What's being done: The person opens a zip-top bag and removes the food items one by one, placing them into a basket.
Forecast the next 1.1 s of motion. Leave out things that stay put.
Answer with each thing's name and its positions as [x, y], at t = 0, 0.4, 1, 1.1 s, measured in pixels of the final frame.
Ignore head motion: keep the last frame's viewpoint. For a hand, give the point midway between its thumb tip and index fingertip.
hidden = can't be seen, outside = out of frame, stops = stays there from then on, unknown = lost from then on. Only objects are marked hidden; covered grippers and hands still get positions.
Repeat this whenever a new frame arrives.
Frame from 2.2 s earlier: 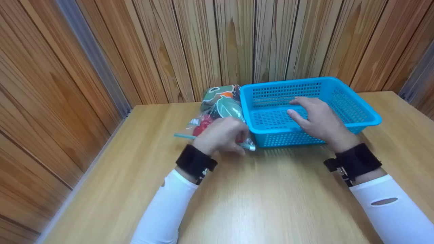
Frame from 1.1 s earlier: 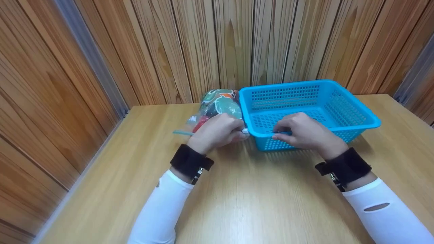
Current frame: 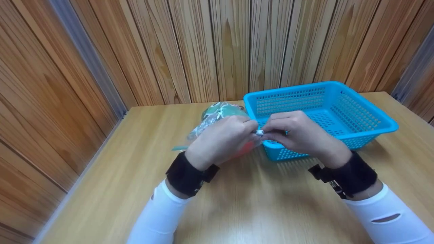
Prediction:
left hand: [261, 139] [262, 138] [255, 134] [252, 134]
right hand: [264, 138] [265, 137] [265, 130] [269, 126]

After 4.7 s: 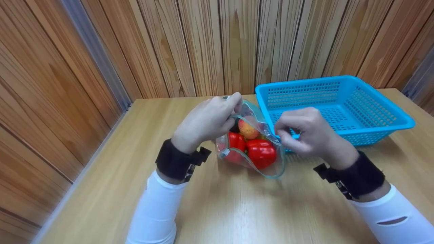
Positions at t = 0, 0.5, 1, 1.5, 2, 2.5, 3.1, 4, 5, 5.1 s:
red bell pepper: [261, 153] [261, 153] [261, 153] [261, 153] [261, 153] [258, 159] [258, 159] [287, 103] [290, 129] [290, 128]
left hand: [239, 115] [240, 117] [240, 116] [241, 117] [243, 114] [247, 116] [245, 120] [238, 128] [232, 142] [229, 141]
right hand: [283, 133] [276, 138] [272, 142] [271, 143] [256, 157] [255, 165] [254, 164] [286, 108] [286, 127] [285, 127]

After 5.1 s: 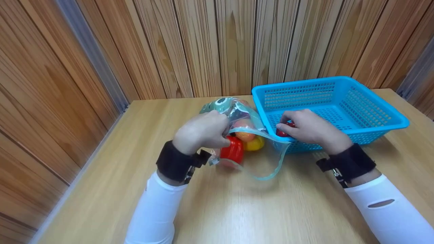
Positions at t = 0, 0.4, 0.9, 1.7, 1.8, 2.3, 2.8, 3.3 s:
red bell pepper: [231, 152] [231, 152] [231, 152] [242, 163] [242, 161] [242, 147] [281, 127] [296, 95]
left hand: [226, 142] [230, 139] [233, 139] [233, 140] [232, 139] [230, 128] stops
right hand: [282, 127] [279, 123] [240, 158] [247, 159] [249, 160] [246, 152] [284, 128] [296, 96]

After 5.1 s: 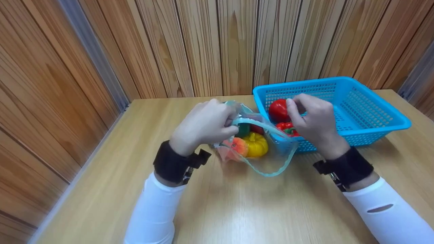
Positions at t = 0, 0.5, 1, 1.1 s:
yellow-red peach: [237, 147] [237, 147] [236, 157] [236, 158]
right hand: [291, 105] [243, 149] [244, 161] [244, 162]

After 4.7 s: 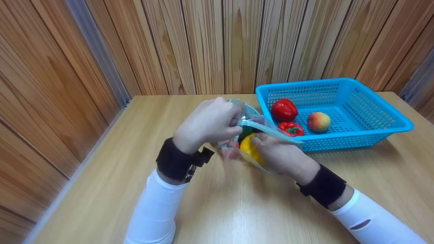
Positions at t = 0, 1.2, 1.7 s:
small yellow pumpkin: [252, 147] [252, 151] [267, 158]
right hand: [260, 154] [256, 156] [274, 145]

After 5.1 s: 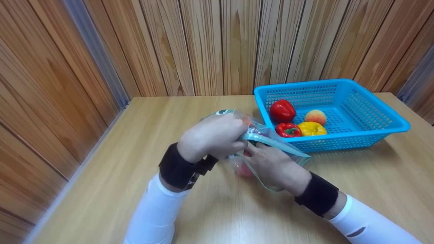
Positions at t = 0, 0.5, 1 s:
pink round fruit: [245, 167] [249, 158] [252, 150]
right hand: [260, 169] [253, 157] [254, 153]

